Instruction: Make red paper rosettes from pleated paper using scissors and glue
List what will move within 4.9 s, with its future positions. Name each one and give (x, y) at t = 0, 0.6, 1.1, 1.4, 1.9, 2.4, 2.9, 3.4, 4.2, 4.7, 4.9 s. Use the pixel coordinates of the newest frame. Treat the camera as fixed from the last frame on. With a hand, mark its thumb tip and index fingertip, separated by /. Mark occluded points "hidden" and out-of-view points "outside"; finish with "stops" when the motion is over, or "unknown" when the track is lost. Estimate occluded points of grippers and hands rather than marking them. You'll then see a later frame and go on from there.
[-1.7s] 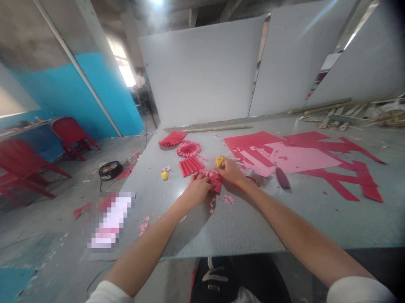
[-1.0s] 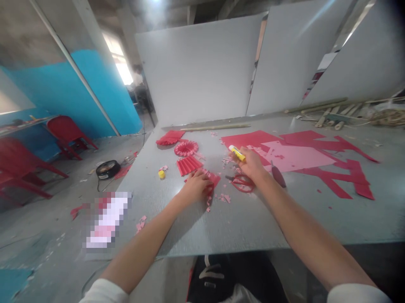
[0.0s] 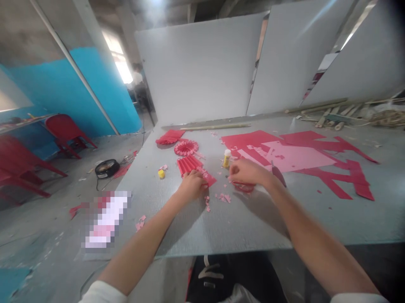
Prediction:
small pink paper cutout: (223, 198) (222, 205) (216, 216) (212, 209) (213, 177) (208, 178) (208, 178) (208, 178) (208, 178) hidden hidden
right hand: (232, 178)/(233, 176) (227, 206)/(225, 202) (217, 219)/(220, 214) (215, 211)/(218, 210) (215, 176)/(216, 179) (209, 178)/(209, 178) (208, 178)/(210, 178) (211, 179)/(210, 179) (207, 180)/(210, 177) (207, 181)/(210, 176) (207, 180)/(210, 173)

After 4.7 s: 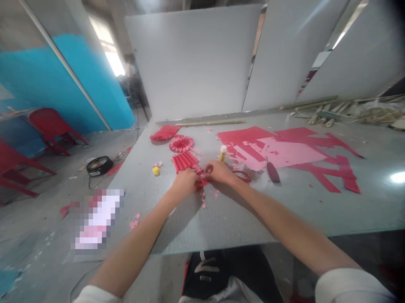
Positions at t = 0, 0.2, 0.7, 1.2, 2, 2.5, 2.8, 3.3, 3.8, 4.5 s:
pleated red paper with pink trim: (201, 179) (201, 179) (201, 178) (198, 179) (199, 169) (200, 170) (202, 170) (202, 172) stops
left hand: (199, 182)/(198, 185) (199, 182)/(199, 185) (198, 182)/(198, 186) (190, 177)/(192, 176) (189, 166)/(194, 163) (191, 168)/(196, 164) (192, 169)/(197, 164) (194, 167)/(197, 165) (195, 168)/(197, 166) (198, 166)/(197, 156)
right hand: (203, 177)/(206, 172) (203, 176)/(206, 169) (205, 175)/(206, 169) (207, 171)/(206, 169) (208, 167)/(207, 165) (206, 163)/(207, 166) (205, 162)/(207, 167) (205, 164)/(206, 168) (204, 163)/(209, 170) (204, 167)/(207, 171)

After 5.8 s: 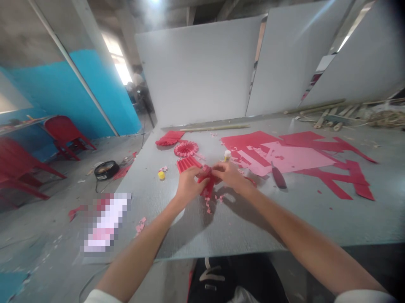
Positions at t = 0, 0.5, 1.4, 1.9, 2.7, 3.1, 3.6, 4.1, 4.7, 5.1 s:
left hand: (207, 178)/(208, 177) (200, 172)/(201, 173) (201, 172)/(201, 176) (202, 174)/(201, 178) (207, 177)/(207, 174) (208, 179)/(208, 172) (209, 175)/(207, 171) (209, 175)/(210, 174) (204, 181)/(207, 159) (204, 177)/(209, 179)
right hand: (210, 171)/(210, 174) (219, 167)/(217, 165) (206, 172)/(205, 169) (207, 170)/(207, 170) (207, 173)/(211, 169) (207, 171)/(210, 167) (208, 169)/(208, 169) (207, 172)/(208, 170) (208, 171)/(209, 168) (210, 167)/(211, 167)

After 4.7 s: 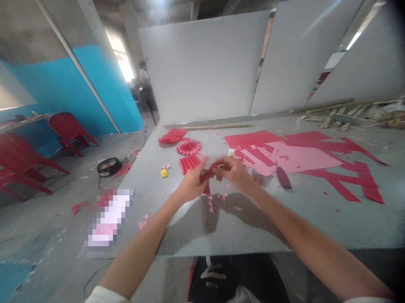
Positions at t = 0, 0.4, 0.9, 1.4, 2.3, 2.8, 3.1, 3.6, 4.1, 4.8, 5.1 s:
pleated red paper with pink trim: (207, 177) (209, 173) (211, 171) (213, 169) (211, 171) (210, 175) stops
left hand: (207, 180)/(211, 158) (207, 176)/(212, 178) (210, 182)/(217, 173) (203, 172)/(208, 172) (199, 174)/(203, 175) (205, 175)/(206, 178) (202, 173)/(205, 176) (203, 175)/(204, 178) (211, 179)/(209, 181) (208, 178)/(206, 182) (202, 178)/(210, 180)
right hand: (212, 169)/(213, 167) (213, 165)/(215, 165) (216, 162)/(217, 164) (212, 172)/(212, 169) (212, 174)/(211, 171) (211, 176)/(209, 177) (215, 174)/(208, 175) (214, 171)/(216, 178) (215, 177)/(218, 181) (214, 176)/(215, 181) (215, 173)/(216, 176)

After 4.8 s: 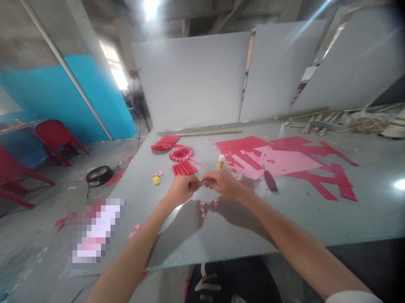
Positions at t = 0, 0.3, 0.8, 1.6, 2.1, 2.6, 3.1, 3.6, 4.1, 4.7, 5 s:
pleated red paper with pink trim: (200, 183) (201, 180) (200, 176) (202, 173) (202, 170) (200, 169) (197, 175) stops
left hand: (199, 184)/(198, 188) (194, 184)/(201, 185) (192, 180)/(198, 182) (204, 178)/(200, 175) (200, 173)/(199, 174) (197, 171)/(194, 172) (200, 175)/(194, 173) (197, 172)/(194, 170) (195, 172)/(192, 170) (198, 174)/(196, 172) (195, 172)/(194, 168)
right hand: (205, 182)/(206, 187) (206, 179)/(207, 182) (211, 173)/(208, 178) (204, 176)/(202, 164) (208, 171)/(207, 160) (208, 170)/(206, 161) (205, 176)/(202, 167) (206, 173)/(204, 166) (207, 171)/(206, 165) (205, 173)/(202, 167) (207, 171)/(204, 167)

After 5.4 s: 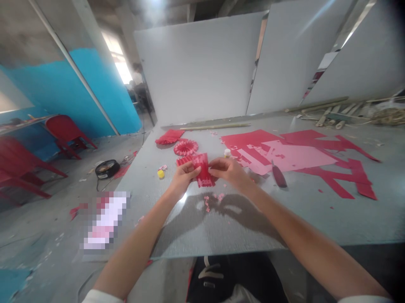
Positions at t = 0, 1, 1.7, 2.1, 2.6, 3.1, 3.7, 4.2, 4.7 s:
pleated red paper with pink trim: (202, 170) (209, 166) (210, 167) (209, 167) (207, 170) (205, 175) (198, 176) (201, 176) (204, 171)
left hand: (203, 168)/(202, 165) (205, 171)/(203, 158) (209, 174)/(205, 160) (209, 172)/(209, 170) (208, 171)/(205, 168) (205, 173)/(204, 171) (206, 176)/(204, 173) (205, 174)/(205, 172) (214, 183)/(205, 156)
right hand: (208, 171)/(208, 167) (211, 166)/(213, 166) (213, 168)/(209, 165) (209, 167)/(211, 167) (207, 170)/(207, 171) (207, 171)/(203, 168) (205, 180)/(203, 172) (209, 174)/(208, 173) (215, 168)/(214, 170)

